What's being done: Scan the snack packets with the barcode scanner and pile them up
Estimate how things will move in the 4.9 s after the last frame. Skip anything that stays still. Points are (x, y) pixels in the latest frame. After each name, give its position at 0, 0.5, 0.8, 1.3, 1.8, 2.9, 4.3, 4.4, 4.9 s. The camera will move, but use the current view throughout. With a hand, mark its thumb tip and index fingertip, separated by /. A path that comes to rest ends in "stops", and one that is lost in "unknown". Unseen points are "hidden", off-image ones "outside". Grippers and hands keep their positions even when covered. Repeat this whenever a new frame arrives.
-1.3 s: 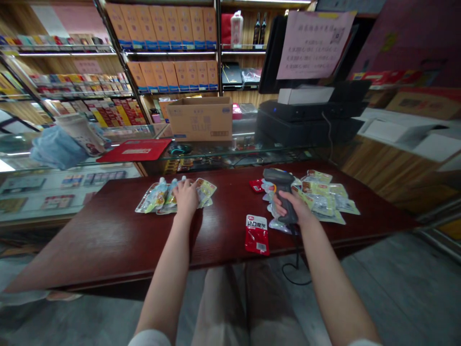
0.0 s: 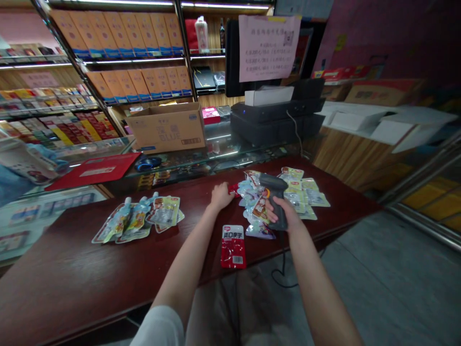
gray barcode scanner: (276, 196) (275, 197) (275, 197) (260, 195) (233, 194) (231, 202) (232, 200) (233, 200) (242, 191)
red snack packet: (235, 190) (234, 183) (224, 181) (193, 183) (172, 186) (182, 190) hidden hidden (179, 199)
left hand: (233, 193)/(228, 184) (228, 193)/(226, 185) (224, 191)/(221, 183) (202, 184)/(200, 178) (178, 184)/(180, 181) (187, 185)/(189, 185) (191, 205)/(183, 198) (191, 204)/(184, 197) (230, 232)/(227, 223)
right hand: (272, 198)/(265, 196) (271, 199)/(266, 197) (271, 199)/(264, 196) (253, 198)/(255, 198) (228, 198)/(224, 197) (224, 205)/(228, 206) (226, 202)/(225, 200) (226, 202)/(225, 200) (237, 192)/(232, 191)

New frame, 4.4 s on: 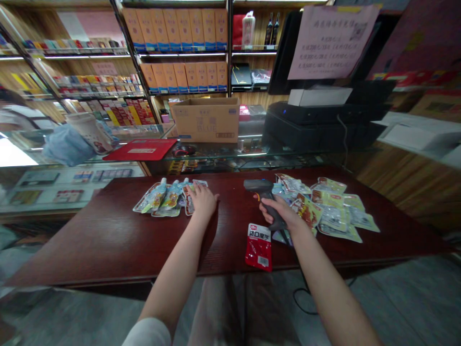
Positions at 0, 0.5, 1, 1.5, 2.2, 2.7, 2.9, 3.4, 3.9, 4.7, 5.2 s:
gray barcode scanner: (266, 199) (277, 192) (302, 200) (300, 217) (270, 196) (260, 198) (258, 198) (257, 199) (260, 198) (262, 197) (286, 192)
red snack packet: (259, 246) (259, 246) (259, 246) (256, 218) (217, 184) (214, 181) (215, 181) (217, 181) (209, 185) (213, 187) (221, 187)
left hand: (218, 195)/(213, 187) (255, 231)/(252, 221) (253, 237)/(251, 226) (251, 214)/(243, 206) (212, 176)/(212, 177) (215, 178)/(212, 175) (215, 177)/(213, 175) (216, 177)/(215, 176) (203, 182)/(196, 171) (224, 198)/(219, 200) (228, 193)/(227, 187)
right hand: (260, 200)/(256, 197) (273, 192)/(265, 190) (296, 202)/(295, 204) (296, 218)/(295, 220) (264, 198)/(259, 195) (255, 197)/(251, 198) (254, 198)/(249, 200) (252, 200)/(250, 203) (256, 198)/(250, 197) (257, 197)/(252, 197) (280, 193)/(279, 194)

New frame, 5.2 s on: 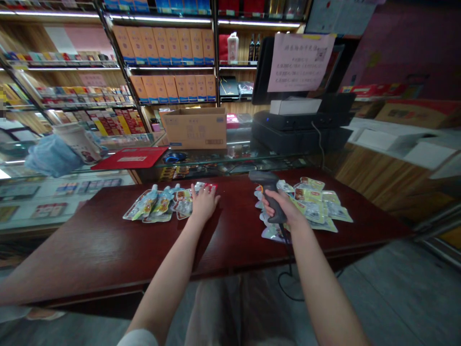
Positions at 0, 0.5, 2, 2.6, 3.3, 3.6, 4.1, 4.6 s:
gray barcode scanner: (269, 190) (302, 193) (304, 195) (252, 190) (255, 192) stops
red snack packet: (211, 189) (210, 201) stops
yellow snack packet: hidden (271, 195) (242, 169) (211, 172) (212, 175) (204, 183) (195, 193) (184, 200)
left hand: (219, 196)/(217, 190) (263, 192)/(262, 189) (242, 182)/(233, 172) (216, 185)/(211, 173) (215, 188)/(213, 174) (204, 187)/(203, 183) (196, 189)/(190, 176) (218, 202)/(212, 195)
right hand: (264, 192)/(263, 193) (298, 192)/(297, 198) (300, 195)/(296, 198) (247, 191)/(244, 193) (250, 195)/(245, 194) stops

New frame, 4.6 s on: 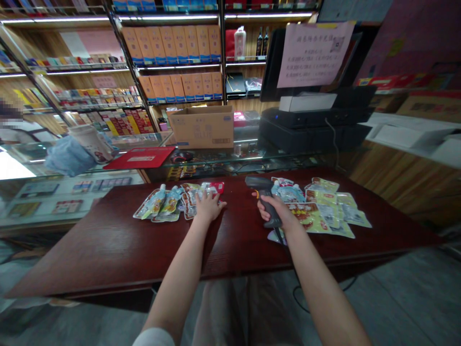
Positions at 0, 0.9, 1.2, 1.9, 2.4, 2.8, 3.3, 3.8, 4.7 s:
gray barcode scanner: (264, 194) (265, 194) (266, 193) (314, 200) (317, 204) (316, 204) (293, 199) (256, 201) (263, 202)
yellow snack packet: (192, 200) (186, 200) (180, 203) stops
light blue spouted pouch: (287, 193) (287, 193) (287, 193) (287, 193) (284, 191) (266, 178) (238, 181) (218, 183) (201, 189)
left hand: (225, 202)/(219, 195) (227, 199)/(219, 192) (221, 197)/(211, 195) (272, 196)/(266, 184) (269, 193)/(263, 186) (252, 176)/(245, 170) (229, 175)/(226, 171) (210, 176)/(216, 173) (194, 184)/(194, 179)
right hand: (260, 197)/(254, 194) (261, 196)/(255, 194) (263, 195)/(256, 192) (308, 200)/(307, 202) (314, 205)/(307, 204) (312, 204)/(303, 202) (286, 201)/(281, 198) (250, 203)/(247, 203) (258, 204)/(254, 202)

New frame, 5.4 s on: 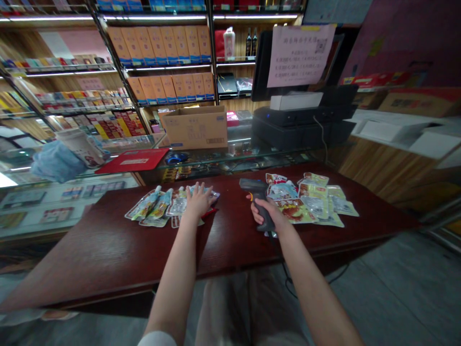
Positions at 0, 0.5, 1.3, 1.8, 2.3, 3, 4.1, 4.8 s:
gray barcode scanner: (259, 198) (260, 197) (316, 201) (318, 205) (318, 207) (276, 192) (250, 194) (252, 191)
light blue spouted pouch: (205, 196) (197, 197) (195, 196) (195, 196) (195, 196) (195, 196) (195, 196) hidden
light blue spouted pouch: (282, 191) (282, 191) (282, 191) (283, 190) (277, 183) (226, 170) (220, 175) (202, 196)
left hand: (215, 198)/(215, 190) (222, 200)/(215, 200) (276, 198)/(271, 193) (281, 199)/(273, 196) (272, 191)/(264, 187) (231, 182)/(226, 175) (225, 188)/(221, 180) (207, 193)/(201, 192)
right hand: (255, 200)/(250, 199) (255, 200)/(250, 198) (309, 201)/(309, 204) (312, 205)/(311, 210) (312, 207)/(310, 209) (272, 194)/(266, 191) (244, 195)/(242, 196) (248, 193)/(244, 190)

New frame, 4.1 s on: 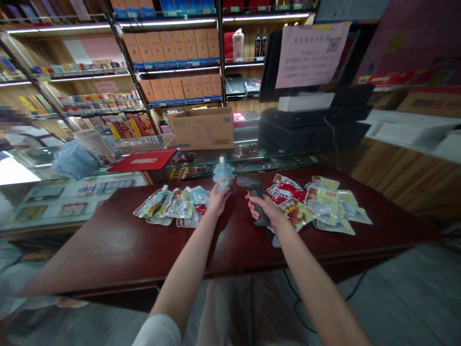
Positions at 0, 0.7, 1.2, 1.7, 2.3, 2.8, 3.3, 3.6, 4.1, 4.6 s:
gray barcode scanner: (255, 196) (257, 194) (257, 192) (260, 192) (284, 192) (324, 202) (326, 205) (339, 197) (333, 184) (305, 191)
light blue spouted pouch: (225, 176) (207, 196) (206, 193) (194, 197) stops
yellow snack packet with red food picture: (295, 213) (295, 213) (295, 213) (295, 213) (294, 213) (293, 213) (282, 201) (275, 194) (282, 190) (274, 190)
bunch of yellow snack packets: (333, 206) (333, 206) (333, 206) (333, 206) (333, 206) (333, 206) (333, 206) (320, 204) (321, 209) (296, 216)
left hand: (230, 189)/(226, 181) (212, 193)/(206, 192) (232, 203)/(229, 199) (228, 201)/(220, 197) (247, 198)/(245, 196) (288, 211)/(278, 203) unknown
right hand: (249, 198)/(247, 198) (253, 195)/(248, 192) (253, 195)/(248, 192) (255, 194)/(250, 192) (278, 192)/(274, 190) (316, 203)/(315, 205) (319, 206)/(312, 202) (332, 194)/(326, 196) (328, 177)/(326, 181) (299, 184)/(297, 188)

